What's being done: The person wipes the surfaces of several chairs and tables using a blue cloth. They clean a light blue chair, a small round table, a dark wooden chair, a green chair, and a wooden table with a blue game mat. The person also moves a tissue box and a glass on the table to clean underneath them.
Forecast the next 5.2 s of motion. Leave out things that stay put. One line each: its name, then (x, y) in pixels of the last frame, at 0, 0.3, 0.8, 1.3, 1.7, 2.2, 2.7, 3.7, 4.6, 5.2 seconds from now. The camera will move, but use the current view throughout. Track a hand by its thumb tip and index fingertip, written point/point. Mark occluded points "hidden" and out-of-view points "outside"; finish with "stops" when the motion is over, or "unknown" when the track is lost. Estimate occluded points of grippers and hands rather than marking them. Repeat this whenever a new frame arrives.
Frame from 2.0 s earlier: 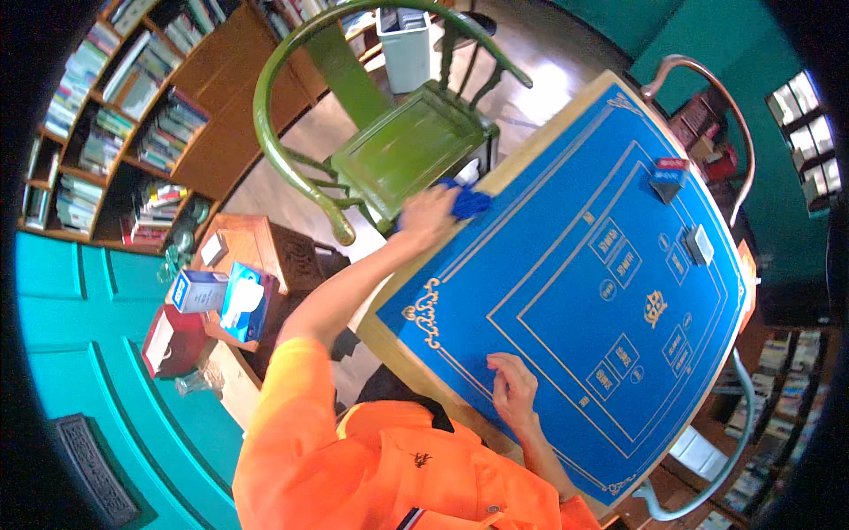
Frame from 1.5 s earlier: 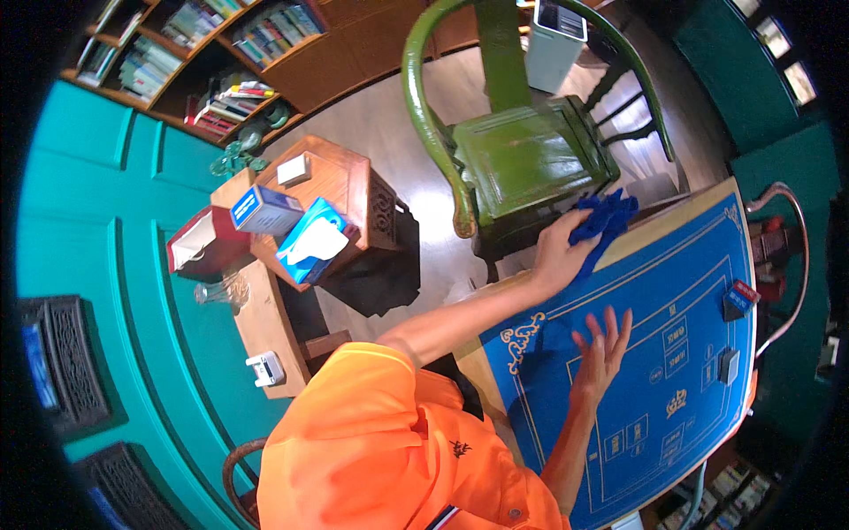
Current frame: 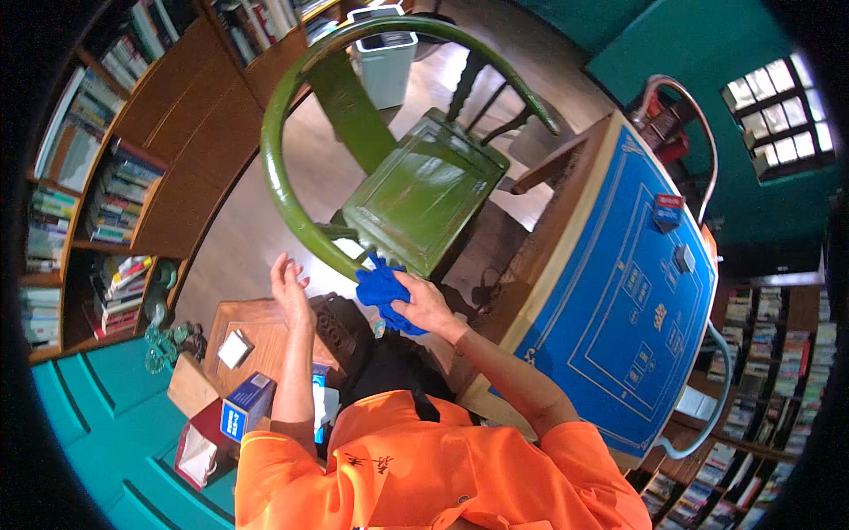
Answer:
blue cloth: (385, 291) (483, 300) (518, 294) (520, 299) (530, 259) (585, 141) (473, 331) (427, 143) (345, 104) (488, 162)
left hand: (289, 264)/(284, 254) (294, 277)/(288, 266) (264, 176)/(248, 156) (281, 110)/(265, 102) (277, 113)/(259, 106) (269, 114)/(253, 107) (271, 118)/(256, 111) (257, 117)/(240, 111) (266, 115)/(250, 109) (263, 113)/(246, 111)
right hand: (397, 304)/(392, 270) (491, 324)/(492, 288) (511, 326)/(523, 290) (518, 336)/(525, 296) (531, 279)/(528, 250) (580, 156)/(581, 150) (482, 322)/(479, 322) (423, 160)/(421, 149) (322, 119)/(340, 100) (483, 174)/(482, 156)

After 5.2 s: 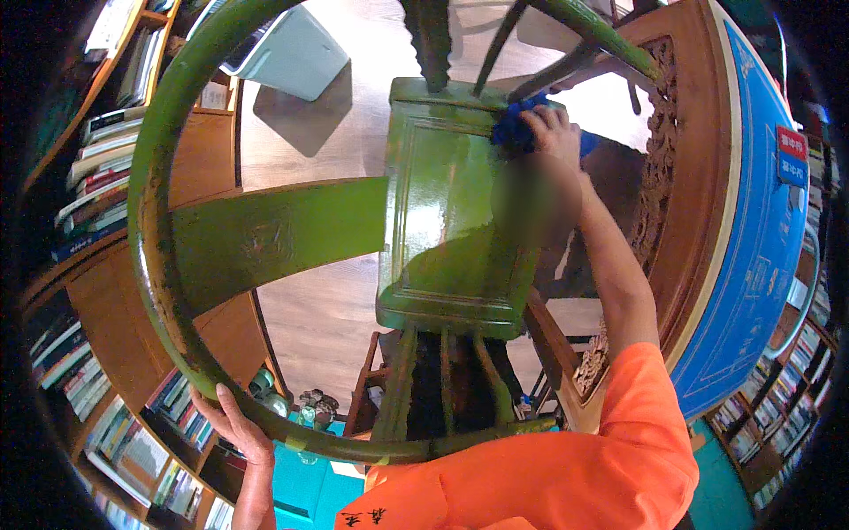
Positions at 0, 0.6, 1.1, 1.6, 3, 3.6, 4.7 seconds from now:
blue cloth: (531, 126) (539, 192) (397, 121) (553, 124) (254, 347) outside (332, 409)
left hand: (215, 388)/(198, 376) (210, 388)/(192, 376) (211, 392)/(194, 380) (214, 399)/(197, 387) (203, 389)/(215, 356) (225, 380)/(218, 353) (210, 376)/(221, 364)
right hand: (532, 148)/(518, 121) (552, 212)/(559, 187) (387, 131)/(380, 117) (577, 122)/(575, 100) (302, 416)/(268, 383) outside (352, 415)/(331, 391)

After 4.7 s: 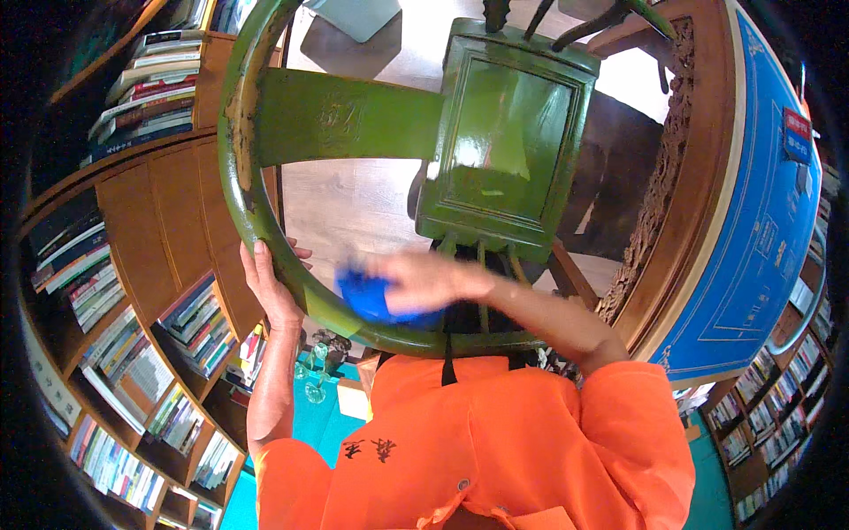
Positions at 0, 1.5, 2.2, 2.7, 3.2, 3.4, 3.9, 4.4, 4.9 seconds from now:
blue cloth: (374, 294) (491, 244) (524, 312) (331, 260) (264, 216) (261, 186) (258, 151) (368, 407) (434, 342)
left hand: (256, 241)/(268, 235) (254, 236)/(266, 235) (266, 234)/(264, 219) (301, 243)/(296, 210) (215, 163)/(234, 149) (214, 111)/(235, 98) (220, 62)/(233, 34) (297, 313)/(317, 314) (342, 374)/(350, 375)
right hand: (396, 299)/(375, 278) (499, 271)/(488, 260) (522, 343)/(519, 322) (343, 290)/(339, 260) (266, 266)/(240, 237) (244, 237)/(222, 209) (225, 167)/(232, 136) (351, 415)/(382, 412) (409, 328)/(427, 335)

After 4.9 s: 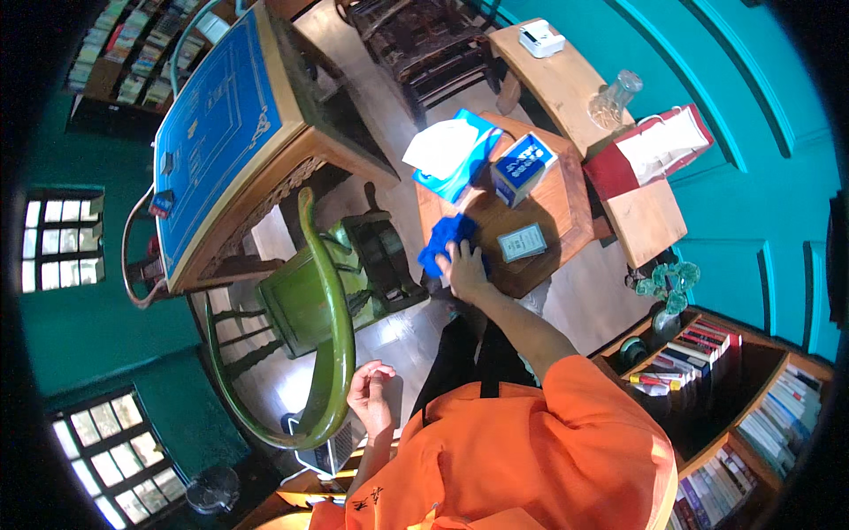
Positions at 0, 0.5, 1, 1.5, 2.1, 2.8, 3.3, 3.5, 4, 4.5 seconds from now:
blue cloth: (447, 244) (571, 289) (565, 185) (564, 159) (545, 150) (547, 148) (566, 181) (564, 159) (576, 232) (575, 181)
tall dark blue carton: (523, 168) (523, 168) (521, 172) (517, 173) (464, 226) (500, 199) (527, 169) (522, 166) (519, 163) (512, 185)
left hand: (376, 370)/(379, 362) (433, 285)/(431, 267) (513, 189)/(506, 147) (520, 190)/(502, 146) (470, 256)/(421, 215) (499, 225)/(474, 177) (523, 188)/(513, 143) (519, 186)/(508, 141) (516, 185)/(508, 138) (514, 203)/(504, 152)
right hand: (448, 275)/(441, 257) (575, 292)/(577, 269) (547, 211)/(547, 198) (559, 179)/(552, 166) (542, 186)/(531, 179) (544, 177)/(537, 174) (558, 204)/(553, 195) (561, 185)/(557, 173) (568, 253)/(568, 237) (561, 201)/(556, 188)

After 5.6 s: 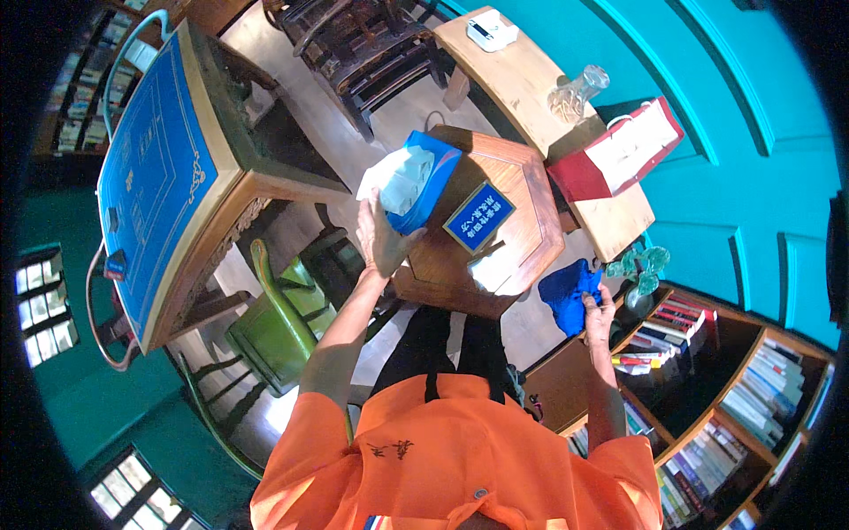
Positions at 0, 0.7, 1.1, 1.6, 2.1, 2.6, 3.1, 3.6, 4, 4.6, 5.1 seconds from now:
blue cloth: (570, 294) (487, 130) (409, 170) (421, 150) (548, 171) (588, 319) (605, 206) (619, 184) (591, 221) (615, 241) (622, 204)
light blue tissue box: (414, 183) (322, 204) (299, 252) (335, 222) (408, 182) stops
left hand: (418, 230)/(371, 186) (345, 250)/(287, 226) (333, 296)/(270, 281) (357, 267)/(302, 247) (409, 228)/(376, 185) (388, 230)/(356, 197) (544, 261)/(546, 231) (606, 213)/(613, 187) (596, 231)/(608, 206) (578, 289)/(586, 266) (580, 295)/(588, 277)
right hand: (583, 295)/(587, 284) (495, 134)/(485, 113) (436, 195)/(417, 200) (456, 171)/(430, 171) (571, 183)/(567, 157) (600, 322)/(604, 307) (595, 238)/(603, 212) (613, 199)/(619, 183) (581, 238)/(584, 221) (611, 245)/(626, 250) (610, 214)/(619, 197)

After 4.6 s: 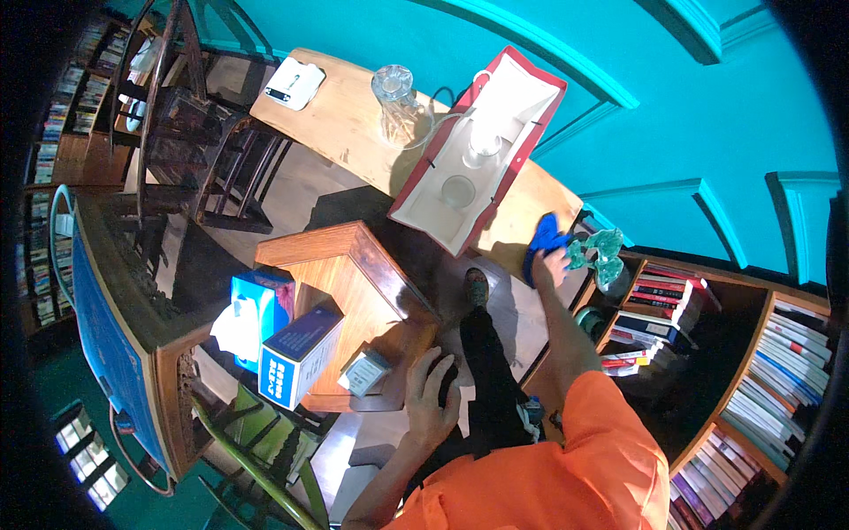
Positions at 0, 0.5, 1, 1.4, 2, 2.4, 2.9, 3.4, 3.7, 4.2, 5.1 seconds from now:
blue cloth: (544, 245) (530, 204) (562, 200) (515, 283) (515, 336) (508, 364) (415, 26) (383, 96) (402, 80) (354, 86) (356, 86)
clear glass carafe: (398, 105) (398, 105) (398, 105) (398, 105) (398, 105) (398, 105) (398, 105) (399, 120) (403, 114) (418, 119) (419, 117)
left hand: (453, 383)/(451, 358) (464, 384)/(464, 363) (476, 352)/(475, 328) (467, 389)/(467, 369) (410, 457)/(408, 447) (400, 465)/(397, 455) (376, 208)/(340, 178) (368, 96)/(385, 84) (423, 114)/(389, 97) (428, 128)/(399, 106) (431, 130)/(401, 103)
right hand: (540, 251)/(562, 250) (516, 225)/(522, 198) (551, 204)/(571, 196) (509, 284)/(529, 283) (530, 333)/(524, 313) (539, 370)/(526, 324) (431, 23)/outside (401, 94)/(379, 72) (397, 72)/(393, 60) (378, 97)/(355, 88) (363, 91)/(351, 82)

